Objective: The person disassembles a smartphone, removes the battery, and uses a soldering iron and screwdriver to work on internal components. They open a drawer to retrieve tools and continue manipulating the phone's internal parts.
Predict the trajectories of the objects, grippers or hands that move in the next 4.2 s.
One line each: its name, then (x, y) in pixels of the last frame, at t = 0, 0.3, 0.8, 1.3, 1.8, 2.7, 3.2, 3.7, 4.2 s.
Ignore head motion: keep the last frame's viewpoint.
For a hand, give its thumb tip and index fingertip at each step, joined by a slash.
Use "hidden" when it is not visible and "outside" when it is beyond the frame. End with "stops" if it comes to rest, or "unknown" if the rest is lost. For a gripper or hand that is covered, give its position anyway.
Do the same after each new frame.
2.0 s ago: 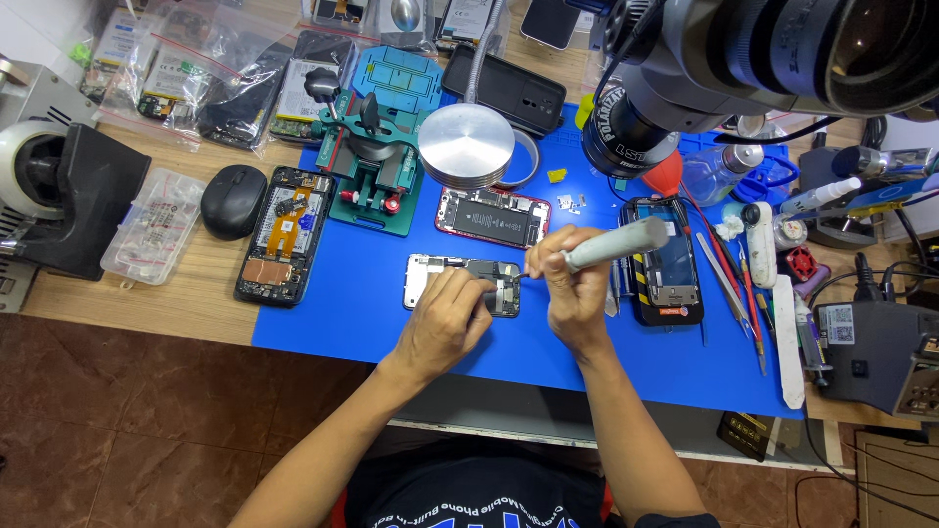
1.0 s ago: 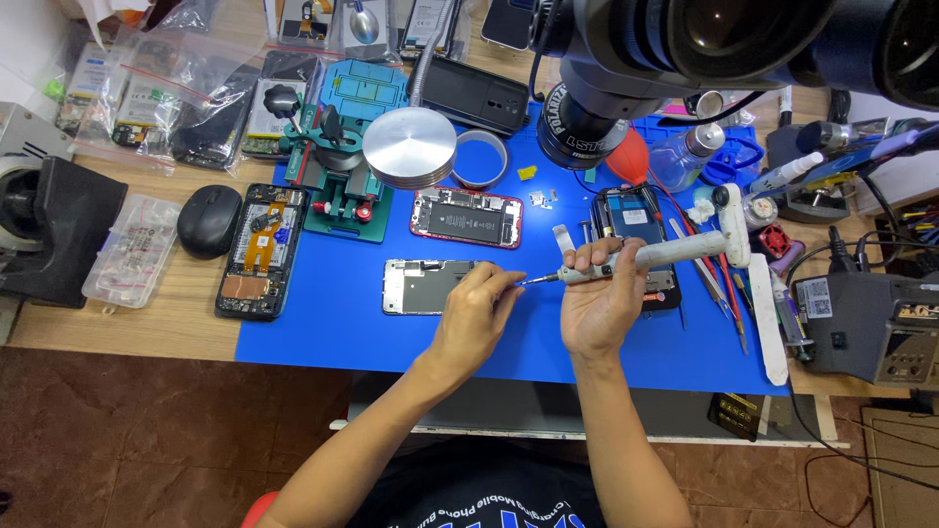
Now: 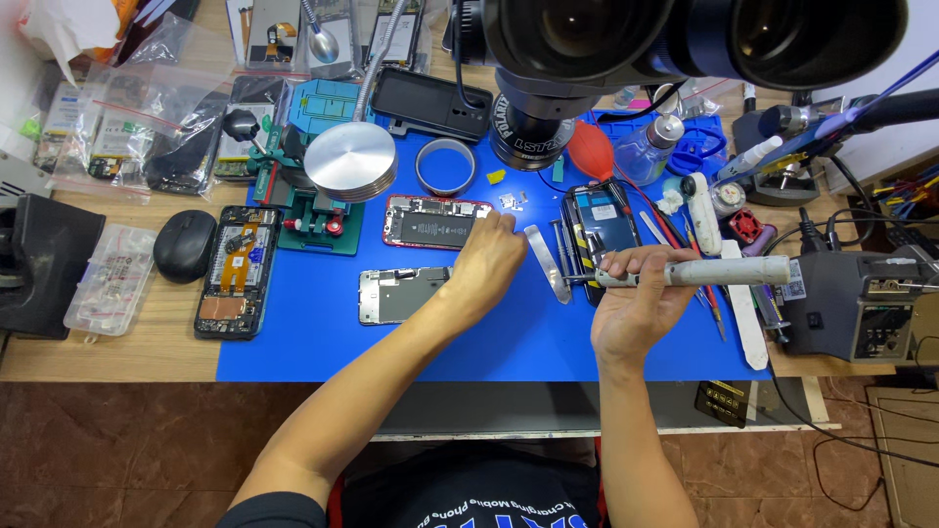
light gray electric screwdriver: (697, 273) (709, 272) (716, 275) (721, 277) (712, 271) (719, 268) (738, 275) (763, 258) (650, 252)
left hand: (504, 247)/(513, 245) (501, 246)/(510, 246) (503, 238)/(514, 242) (506, 231)/(512, 231) (505, 226)/(510, 227) (514, 241)/(506, 236) (509, 244)/(503, 238) (502, 228)/(507, 224) (483, 321)/(481, 319)
right hand: (663, 254)/(673, 253) (670, 256)/(683, 254) (675, 256)/(692, 256) (676, 257)/(698, 256) (663, 253)/(691, 252) (668, 251)/(695, 252) (682, 257)/(715, 257) (723, 268)/(741, 242) (652, 268)/(670, 254)

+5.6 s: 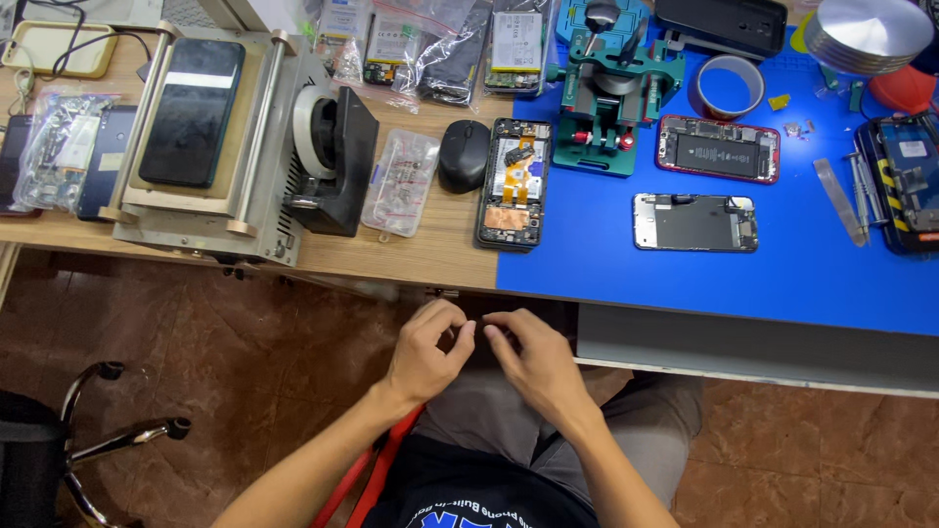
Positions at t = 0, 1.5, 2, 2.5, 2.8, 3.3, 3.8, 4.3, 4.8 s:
white tool drawer: hidden (409, 328) (416, 338) (408, 351) stops
small gray precision screwdriver: hidden hidden hidden hidden hidden hidden hidden (394, 368) (418, 386)
left hand: (473, 321)/(466, 333) (364, 355)/(365, 352) (376, 319)/(383, 289) (375, 333)/(384, 324) (365, 330)/(369, 316) (371, 310)/(381, 310) (366, 305)/(385, 306) (364, 364)/(371, 348) (397, 402)/(408, 397)
right hand: (488, 328)/(483, 318) (425, 376)/(438, 365) (435, 388)/(447, 378) (427, 424)/(445, 416) (425, 426)/(441, 416) (425, 428)/(439, 414) (427, 426)/(441, 416) (407, 395)/(417, 354) (438, 368)/(435, 360)

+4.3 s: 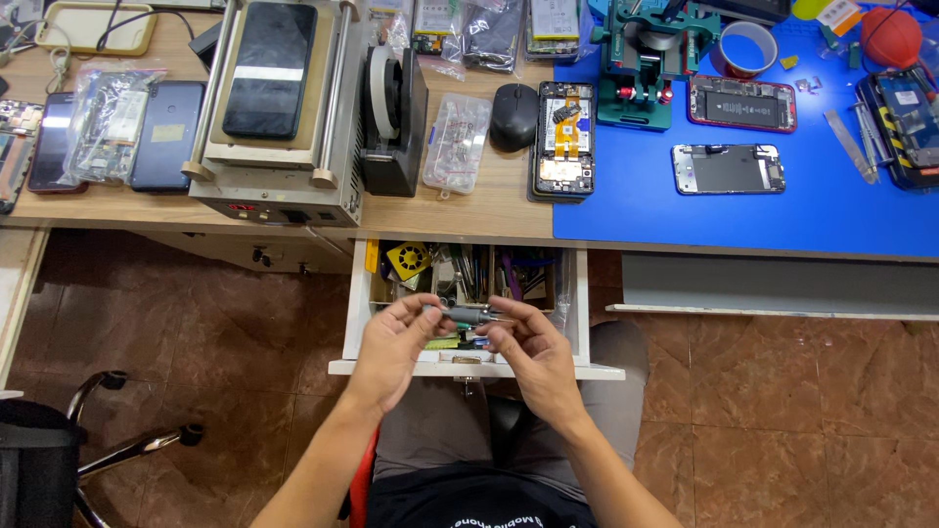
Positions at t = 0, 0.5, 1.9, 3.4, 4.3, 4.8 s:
white tool drawer: (469, 305) (469, 305) (468, 253) hidden hidden hidden
small gray precision screwdriver: (467, 314) (492, 328) (650, 253) (870, 145) (857, 147) hidden
left hand: (433, 315)/(437, 301) (473, 345)/(481, 342) (523, 264)/(511, 226) (779, 179)/(781, 168) (784, 185)/(786, 167) (780, 188)/(784, 168)
right hand: (489, 332)/(491, 296) (513, 308)/(505, 303) (651, 277)/(658, 238) (863, 150)/(859, 144) (853, 151)/(845, 149) (829, 170)/(829, 163)

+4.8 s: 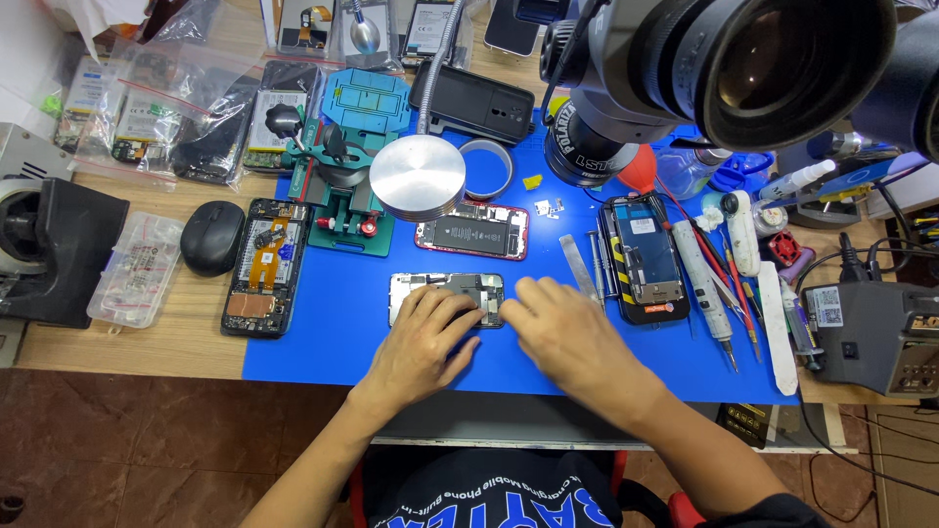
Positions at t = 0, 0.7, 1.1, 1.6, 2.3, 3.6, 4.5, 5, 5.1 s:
small gray precision screwdriver: hidden hidden hidden (556, 302) (595, 312) (597, 333) stops
left hand: (477, 336)/(482, 316) (477, 336)/(480, 317) (479, 334)/(482, 315) (475, 328)/(479, 314) (540, 290)/(537, 289) (481, 306)/(486, 289) (483, 329)/(486, 317) (485, 330)/(488, 314) (495, 330)/(487, 305)
right hand: (515, 325)/(514, 318) (507, 316)/(495, 287) (506, 315)/(500, 285) (553, 307)/(544, 289) (603, 309)/(594, 304) (586, 330)/(590, 322) (513, 336)/(502, 323) (513, 336)/(501, 316) (528, 332)/(519, 310)

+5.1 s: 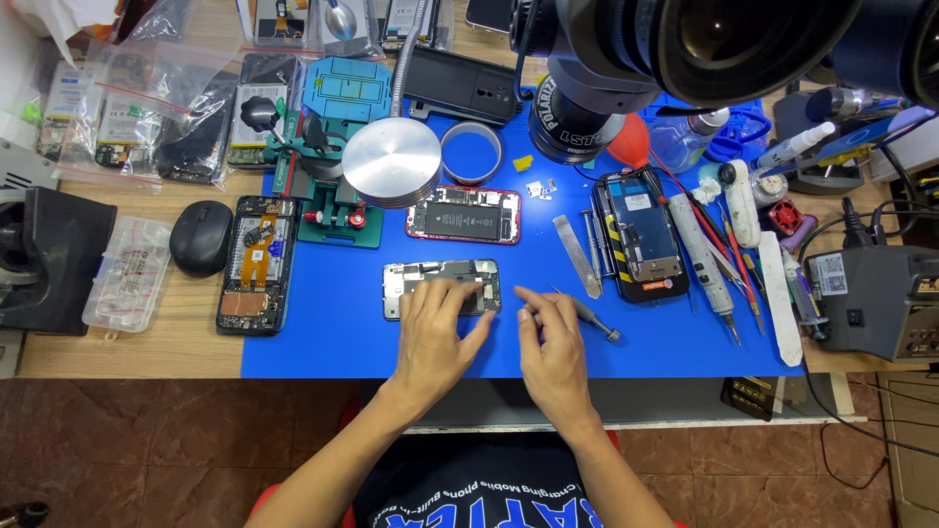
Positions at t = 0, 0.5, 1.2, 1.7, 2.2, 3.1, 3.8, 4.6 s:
left hand: (490, 314)/(481, 289) (497, 308)/(487, 295) (492, 307)/(483, 297) (490, 303)/(481, 292) (481, 300)/(475, 292) (470, 299)/(453, 270) (475, 296)/(459, 256) (483, 316)/(495, 271)
right hand: (524, 314)/(513, 292) (523, 318)/(518, 295) (513, 302)/(506, 286) (512, 299)/(496, 281) (512, 297)/(498, 277) (482, 300)/(485, 296) (494, 305)/(494, 300) (503, 284)/(506, 260)

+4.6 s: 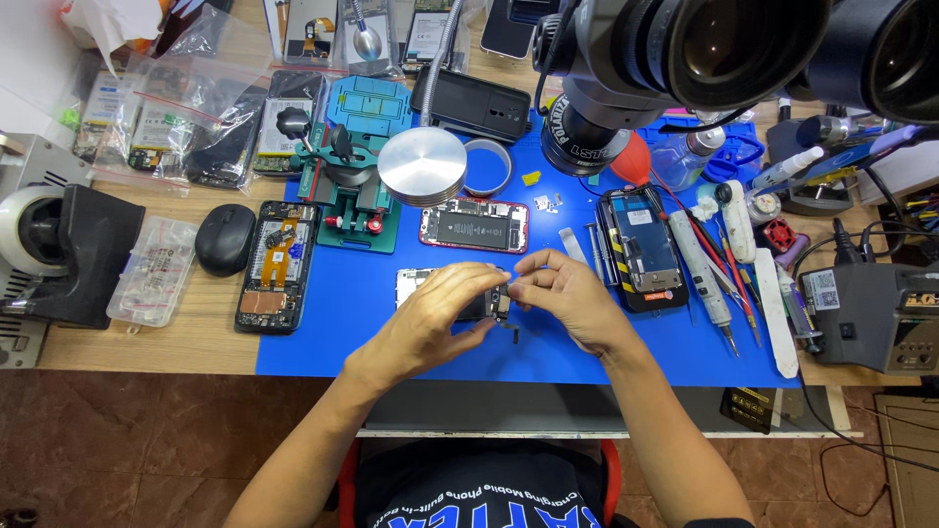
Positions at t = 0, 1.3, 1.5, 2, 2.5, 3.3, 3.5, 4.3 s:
phone screen with gray metal backplate: (449, 295) (432, 319) (393, 341) (364, 338) stops
small earpiece speaker with black flex cable: (499, 304) (321, 281) (334, 280) (394, 300) (469, 320) (505, 313) stops
phone screen with dark blue back and white label: (646, 241) (646, 241) (646, 241) (646, 241) (643, 237) (578, 289) (532, 285) (461, 373)
left hand: (494, 320)/(507, 276) (321, 294)/(285, 221) (337, 296)/(300, 221) (391, 321)/(369, 246) (463, 342)/(465, 273) (507, 337)/(512, 275) (459, 299)/(494, 261) (447, 280)/(516, 378)
right hand: (512, 291)/(515, 269) (466, 354)/(465, 286) (424, 371)/(430, 306) (463, 303)/(471, 269) (628, 277)/(689, 245) (573, 350)/(620, 294) (522, 349)/(576, 294) (510, 392)/(487, 325)

